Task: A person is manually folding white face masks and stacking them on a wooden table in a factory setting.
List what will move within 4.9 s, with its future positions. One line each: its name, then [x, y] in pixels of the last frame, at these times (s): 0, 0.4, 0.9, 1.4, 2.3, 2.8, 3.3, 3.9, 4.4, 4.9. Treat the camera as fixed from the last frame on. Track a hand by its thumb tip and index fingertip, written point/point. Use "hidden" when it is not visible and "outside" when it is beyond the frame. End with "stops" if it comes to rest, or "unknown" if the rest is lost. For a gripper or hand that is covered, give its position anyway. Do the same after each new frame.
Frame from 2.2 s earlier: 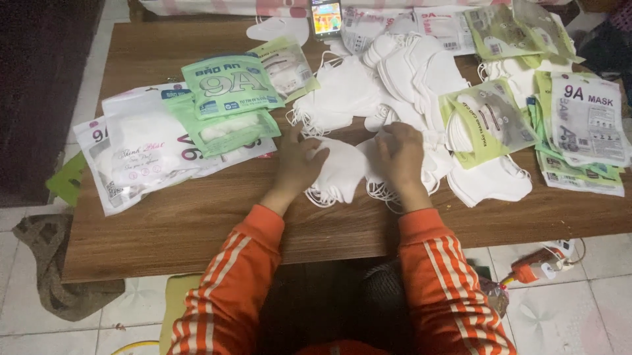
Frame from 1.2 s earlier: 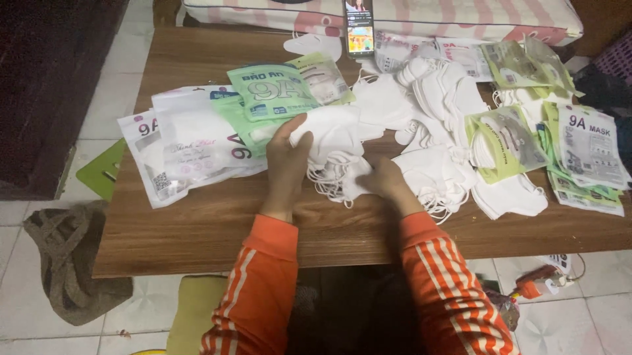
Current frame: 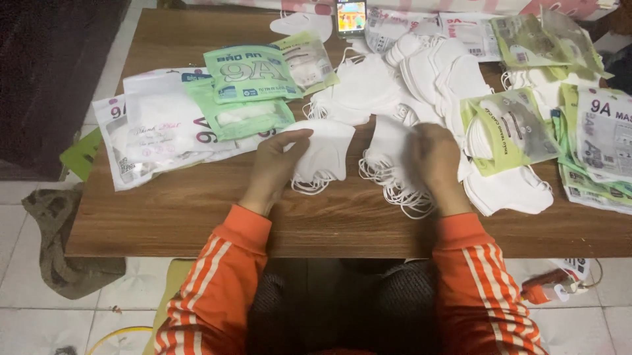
stack of white face masks: [322, 151] [310, 161] [324, 164] [321, 161] [318, 163] [313, 162] [326, 171] [321, 161] stops
white face mask: [393, 140] [351, 160] [329, 160] hidden hidden hidden hidden hidden hidden hidden
white face mask: hidden hidden hidden hidden [388, 147] [370, 151] [334, 168] [323, 159] hidden hidden
left hand: [307, 137]/[309, 128] [318, 142]/[318, 139] [310, 139]/[310, 139] [308, 138]/[305, 138] [307, 141]/[302, 140] [300, 140]/[301, 140] [314, 141]/[312, 143] [303, 137]/[304, 137] stops
right hand: [416, 136]/[416, 129] [371, 156]/[371, 147] [389, 136]/[392, 127] [399, 152]/[409, 132] [411, 142]/[411, 129] [391, 141]/[390, 133] [350, 153]/[349, 151] [383, 140]/[385, 134] [409, 147]/[408, 130] [406, 150]/[411, 130]

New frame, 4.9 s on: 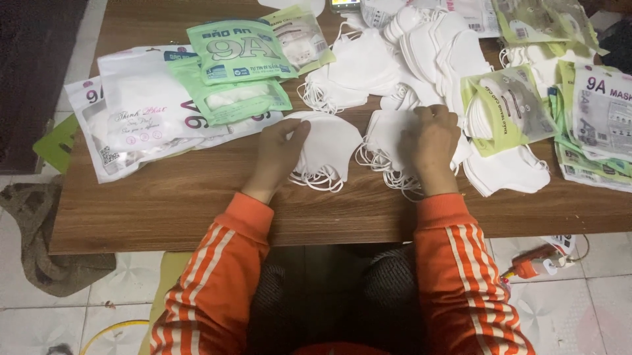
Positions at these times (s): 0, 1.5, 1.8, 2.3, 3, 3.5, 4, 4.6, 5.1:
stack of white face masks: [326, 146] [332, 158] [332, 160] [325, 147] [321, 145] [330, 157] stops
white face mask: [392, 132] [341, 156] [337, 158] [327, 145] hidden hidden hidden hidden hidden
white face mask: hidden hidden hidden [388, 132] [378, 122] [338, 154] [337, 157] [336, 156] hidden
white face mask: hidden hidden hidden hidden hidden hidden hidden [390, 134] [393, 115]
left hand: [310, 120]/[308, 120] [313, 126]/[314, 127] [324, 129]/[320, 129] [308, 123]/[304, 123] [301, 120]/[300, 120] [316, 125]/[316, 125] [321, 128]/[319, 128] [316, 128]/[315, 129] [312, 125]/[310, 127]
right hand: [412, 134]/[418, 113] [346, 150]/[349, 138] [340, 153]/[342, 142] [396, 142]/[409, 117] [390, 126]/[401, 110] [347, 147]/[351, 129] [342, 148]/[347, 131] [404, 143]/[411, 117] [419, 106]/[425, 102]

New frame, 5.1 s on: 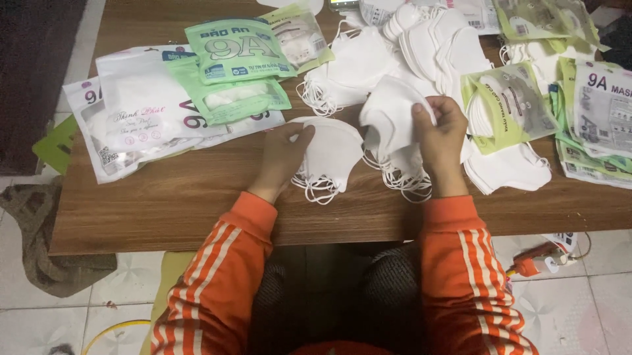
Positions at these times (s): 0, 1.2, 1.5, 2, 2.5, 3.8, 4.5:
stack of white face masks: [330, 153] [332, 150] [334, 152] [334, 153] [334, 154] [332, 153] [338, 163]
white face mask: [393, 112] [335, 148] hidden hidden hidden hidden hidden
white face mask: hidden hidden hidden hidden [392, 136] [389, 119] [344, 159]
left hand: [312, 123]/[310, 125] [320, 129]/[311, 127] [318, 126]/[310, 123] [318, 127]/[313, 126] [318, 127]/[314, 126] [314, 127]/[310, 123] [331, 128]/[329, 132]
right hand: [419, 103]/[425, 100] [397, 127]/[404, 113] [407, 141]/[412, 112] [416, 130]/[411, 120] [420, 125]/[415, 125] [404, 116]/[409, 111] [351, 148]/[353, 142]

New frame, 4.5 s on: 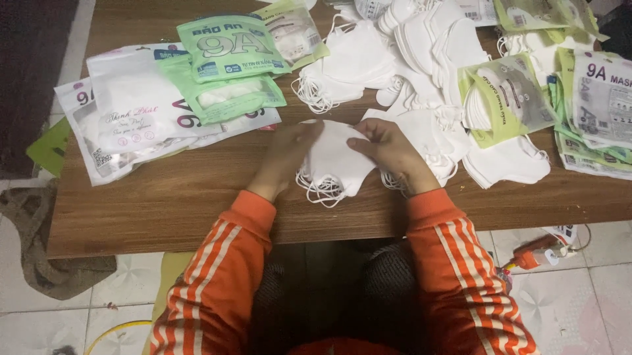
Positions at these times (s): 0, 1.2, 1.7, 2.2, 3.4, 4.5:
white face mask: hidden [404, 93] [353, 143] [350, 143] [296, 113] [337, 148]
left hand: [325, 125]/[324, 129] [321, 129]/[320, 128] [319, 126]/[325, 123] [321, 123]/[330, 122] [274, 98]/[282, 94] [321, 125]/[325, 119]
right hand: [346, 145]/[348, 138] [420, 101]/[430, 95] [368, 136]/[369, 114] [362, 136]/[365, 116] [366, 145]/[365, 131] [352, 131]/[355, 124]

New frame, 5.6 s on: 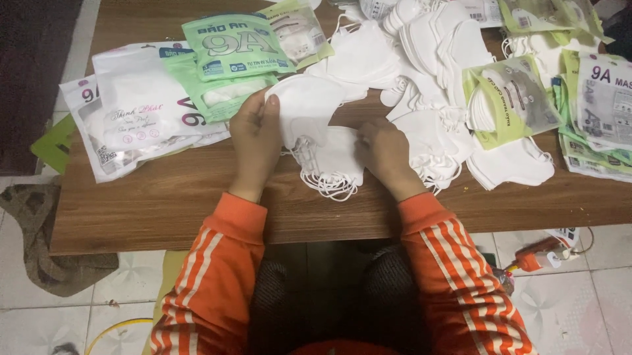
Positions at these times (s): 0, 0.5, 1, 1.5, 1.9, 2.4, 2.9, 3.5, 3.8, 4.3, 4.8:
stack of white face masks: [332, 158] [332, 158] [334, 146] [331, 145] [333, 148] [287, 101] [293, 107] [318, 135] [319, 136] [316, 136] [331, 154]
small stack of white face masks: hidden hidden hidden hidden hidden [330, 156] [347, 147] [384, 129] stops
white face mask: [338, 150] [363, 128] [339, 138] [333, 142] hidden hidden hidden hidden hidden hidden hidden
white face mask: hidden hidden hidden hidden hidden hidden hidden hidden [381, 123] [388, 115] [350, 147]
left hand: [271, 91]/[278, 83] [266, 90]/[270, 82] [316, 113]/[317, 107] [310, 113]/[316, 108] [323, 115]/[314, 94] [251, 102]/[258, 82] [257, 101]/[265, 84] [300, 116]/[308, 105] [301, 117]/[308, 107] [301, 117]/[307, 110] [331, 124]/[330, 123]
right hand: [362, 144]/[359, 134] [395, 117]/[396, 111] [369, 123]/[371, 120] [355, 130]/[362, 122] [351, 126]/[347, 124] [329, 154]/[338, 123] [330, 164]/[330, 134] [393, 126]/[403, 106] [393, 138]/[407, 110] [412, 107]/[418, 101] [365, 127]/[366, 120]

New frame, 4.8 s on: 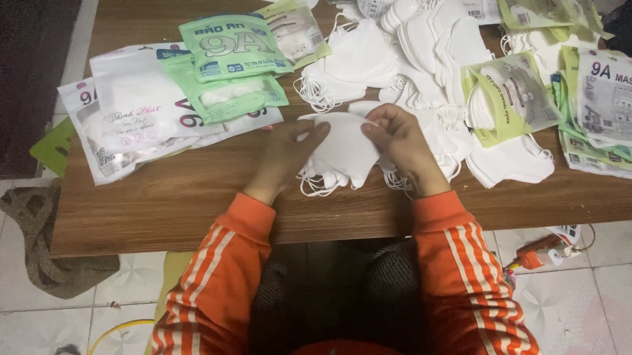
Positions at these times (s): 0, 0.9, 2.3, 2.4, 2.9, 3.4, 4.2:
white face mask: [348, 146] [328, 142] hidden hidden hidden hidden hidden
white face mask: hidden [378, 122] [341, 148] [339, 148] [326, 140] hidden hidden
white face mask: hidden hidden hidden hidden hidden [376, 121] [343, 145]
left hand: [327, 124]/[326, 122] [309, 121]/[311, 122] [324, 123]/[326, 128] [324, 124]/[327, 128] [305, 120]/[306, 121] [303, 122]/[307, 121] [315, 122]/[313, 124]
right hand: [361, 126]/[363, 119] [390, 136]/[407, 103] [352, 130]/[355, 126] [351, 130]/[354, 127] [387, 132]/[400, 102] [399, 126]/[399, 112] [359, 128]/[361, 123]

